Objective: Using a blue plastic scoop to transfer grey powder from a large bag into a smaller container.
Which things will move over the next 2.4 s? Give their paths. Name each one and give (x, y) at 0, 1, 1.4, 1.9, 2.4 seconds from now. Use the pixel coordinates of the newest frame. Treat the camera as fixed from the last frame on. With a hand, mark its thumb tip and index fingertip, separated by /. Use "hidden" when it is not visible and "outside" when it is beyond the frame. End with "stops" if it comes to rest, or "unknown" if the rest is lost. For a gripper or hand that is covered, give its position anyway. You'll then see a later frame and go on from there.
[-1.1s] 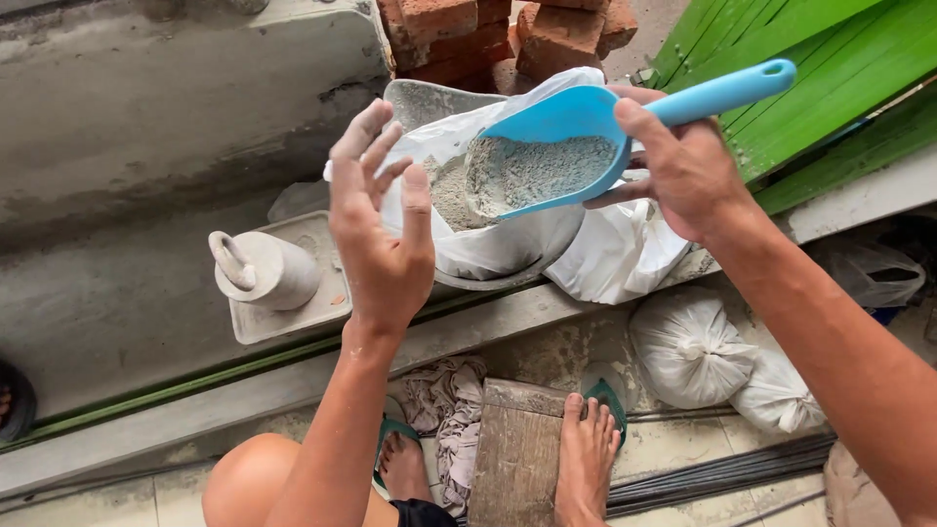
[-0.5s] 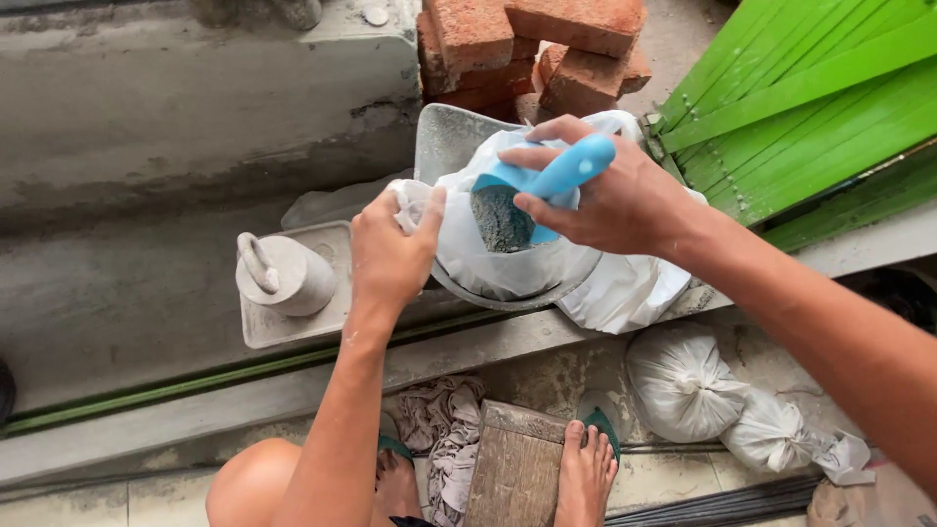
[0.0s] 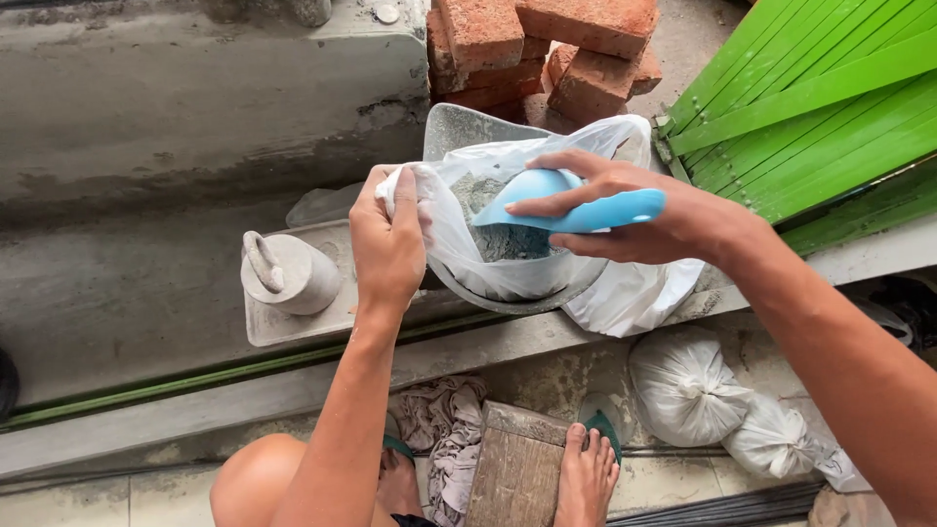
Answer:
blue plastic scoop: (556, 208) (566, 200) (563, 191) (536, 259) (556, 256)
small white plastic bag of grey powder: (501, 220) (516, 206) (516, 212) (507, 234) (519, 236)
left hand: (406, 173)/(429, 186) (452, 153)/(434, 111) (454, 158)/(436, 120) (599, 122)/(691, 102) (640, 126)/(640, 138)
right hand: (556, 244)/(513, 216) (557, 230)/(521, 187) (563, 231)/(526, 199) (576, 251)/(491, 243) (582, 271)/(510, 243)

